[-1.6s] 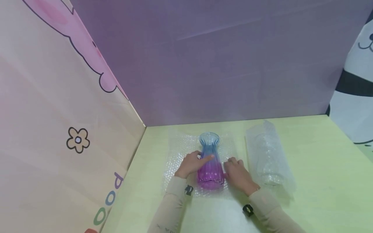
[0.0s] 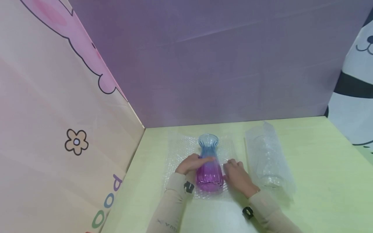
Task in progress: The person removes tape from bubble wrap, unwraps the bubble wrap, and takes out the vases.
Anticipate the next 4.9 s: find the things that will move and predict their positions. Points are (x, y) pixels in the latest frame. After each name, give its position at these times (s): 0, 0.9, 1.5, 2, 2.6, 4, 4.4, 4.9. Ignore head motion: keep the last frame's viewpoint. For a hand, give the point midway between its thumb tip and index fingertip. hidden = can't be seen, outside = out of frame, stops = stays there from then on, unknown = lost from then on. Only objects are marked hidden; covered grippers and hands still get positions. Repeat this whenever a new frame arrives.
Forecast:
blue and purple glass vase: (209, 164) (209, 165) (208, 164) (214, 164) (214, 165) (206, 161) (206, 159) (205, 156)
left hand: (209, 161) (208, 161) (207, 162) (207, 160) (215, 163) (209, 155) (209, 155) (207, 150)

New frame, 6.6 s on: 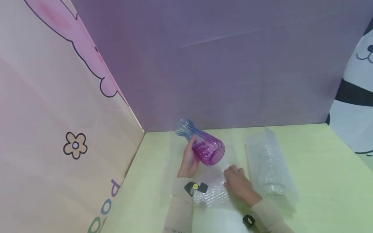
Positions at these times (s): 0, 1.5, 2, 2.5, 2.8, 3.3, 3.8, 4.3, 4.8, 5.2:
blue and purple glass vase: (201, 142) (192, 138) (191, 137) (188, 138) stops
left hand: (197, 135) (193, 134) (192, 134) (189, 135) stops

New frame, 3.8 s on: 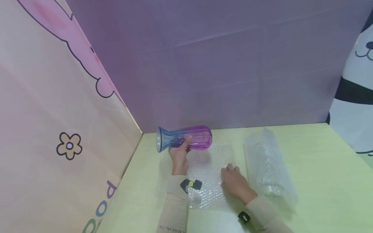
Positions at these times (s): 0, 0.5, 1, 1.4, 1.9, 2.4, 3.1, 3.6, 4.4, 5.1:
blue and purple glass vase: (185, 138) (184, 137) (185, 138) (184, 137) (184, 136) (185, 133) (189, 129) (190, 127) stops
left hand: (187, 135) (186, 135) (185, 134) (186, 135) (185, 133) (186, 129) (191, 126) (192, 125) (193, 127) (195, 127)

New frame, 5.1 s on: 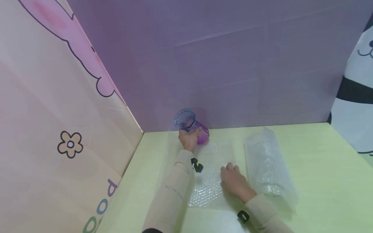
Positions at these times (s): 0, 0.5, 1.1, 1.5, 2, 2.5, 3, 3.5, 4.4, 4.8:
blue and purple glass vase: (192, 127) (193, 127) (194, 126) (195, 125) (195, 125) (196, 124) (197, 123) stops
left hand: (195, 126) (196, 126) (195, 126) (195, 125) (196, 124) (195, 121) (196, 120) (197, 119) stops

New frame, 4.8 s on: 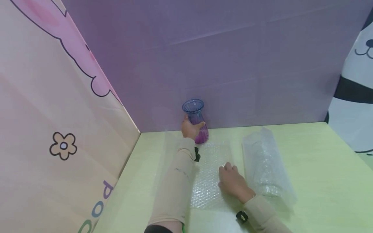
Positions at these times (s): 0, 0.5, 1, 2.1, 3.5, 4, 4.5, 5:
left hand: (196, 119) (197, 119) (195, 124) (209, 162) stops
right hand: (222, 180) (223, 180) (222, 179) (222, 179) (223, 178) (219, 172) (236, 150) (263, 146)

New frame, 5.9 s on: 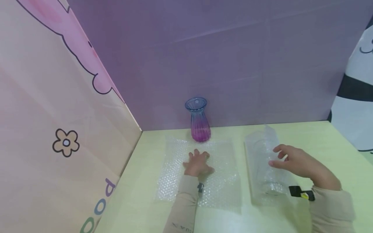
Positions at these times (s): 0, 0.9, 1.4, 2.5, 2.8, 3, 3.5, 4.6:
left hand: (212, 163) (209, 162) (208, 162) (249, 157) (262, 163) (266, 165) (269, 169) (269, 170)

